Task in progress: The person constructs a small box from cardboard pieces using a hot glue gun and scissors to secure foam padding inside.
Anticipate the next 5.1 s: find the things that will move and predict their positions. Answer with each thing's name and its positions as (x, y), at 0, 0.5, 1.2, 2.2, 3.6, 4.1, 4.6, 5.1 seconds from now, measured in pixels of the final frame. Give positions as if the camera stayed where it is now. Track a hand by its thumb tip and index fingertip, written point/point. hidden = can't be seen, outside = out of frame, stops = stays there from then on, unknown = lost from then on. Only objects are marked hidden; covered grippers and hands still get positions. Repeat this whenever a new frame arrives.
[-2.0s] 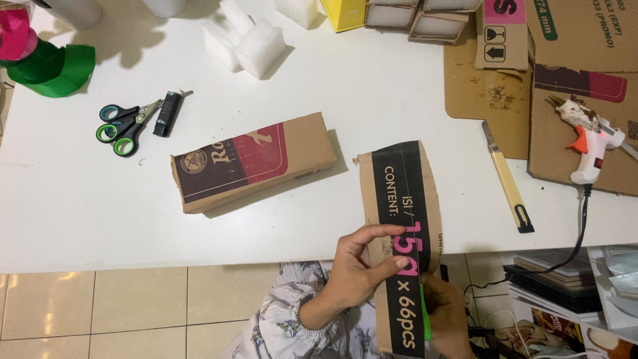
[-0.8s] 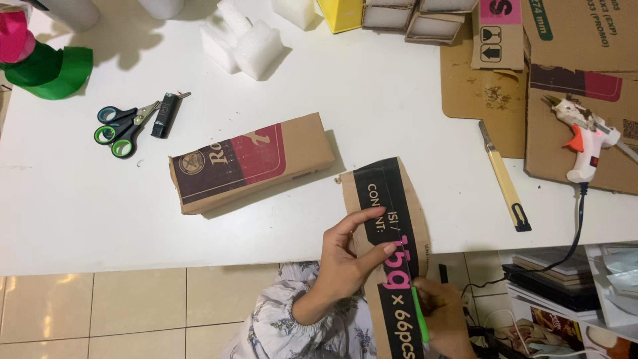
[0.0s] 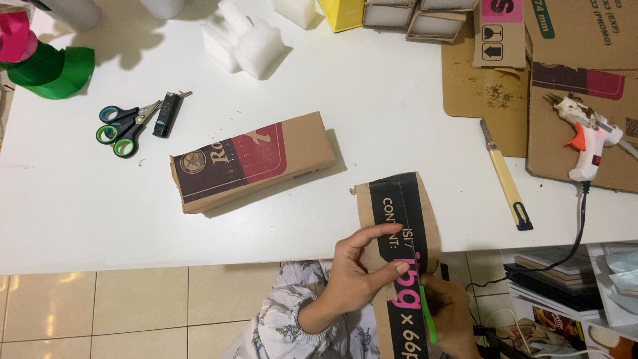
printed cardboard panel: (400, 271) (401, 275) (397, 281) (401, 282) (399, 281) (399, 283) (392, 272) (382, 263)
green and orange scissors: (426, 302) (425, 301) (422, 304) (422, 287) (417, 264) (416, 254) (409, 235) (393, 220)
left hand: (407, 264)/(400, 228) (409, 269)/(404, 233) (397, 249)/(392, 219) (403, 251)/(397, 220) (395, 233)/(390, 204) (396, 233)/(391, 204) (388, 220)/(381, 185) (374, 204)/(365, 175)
right hand: (393, 312)/(399, 290) (394, 304)/(398, 277) (390, 312)/(395, 298) (398, 290)/(414, 294) (395, 267)/(393, 262) (399, 253)/(396, 253) (383, 245)/(386, 230) (376, 229)/(378, 218)

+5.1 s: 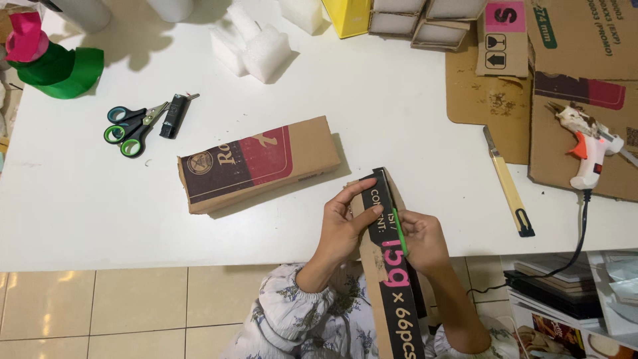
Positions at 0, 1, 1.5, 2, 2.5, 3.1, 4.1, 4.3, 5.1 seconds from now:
printed cardboard panel: (387, 265) (396, 274) (400, 246) (398, 248) (400, 239) (424, 239) (391, 172) (341, 145) (317, 209)
green and orange scissors: (398, 223) (434, 277) (534, 164) (452, 145) (437, 142) (437, 142) (436, 172) (447, 171) (440, 248)
narrow black and brown cardboard strip: hidden (405, 203) (492, 145) (532, 97) stops
left hand: (380, 207)/(371, 178) (381, 221)/(387, 195) (372, 215)/(368, 181) (371, 215)/(344, 169) (364, 219)/(344, 176) (348, 214)/(348, 191) (317, 208)/(313, 203) (320, 206)/(319, 194) (384, 234)/(377, 215)
right hand: (381, 231)/(383, 221) (414, 269)/(443, 251) (499, 164)/(534, 152) (451, 168)/(468, 124) (413, 198)/(407, 181) (422, 259)/(417, 219) (442, 169)/(444, 138) (453, 188)/(457, 150) (403, 259)/(415, 241)

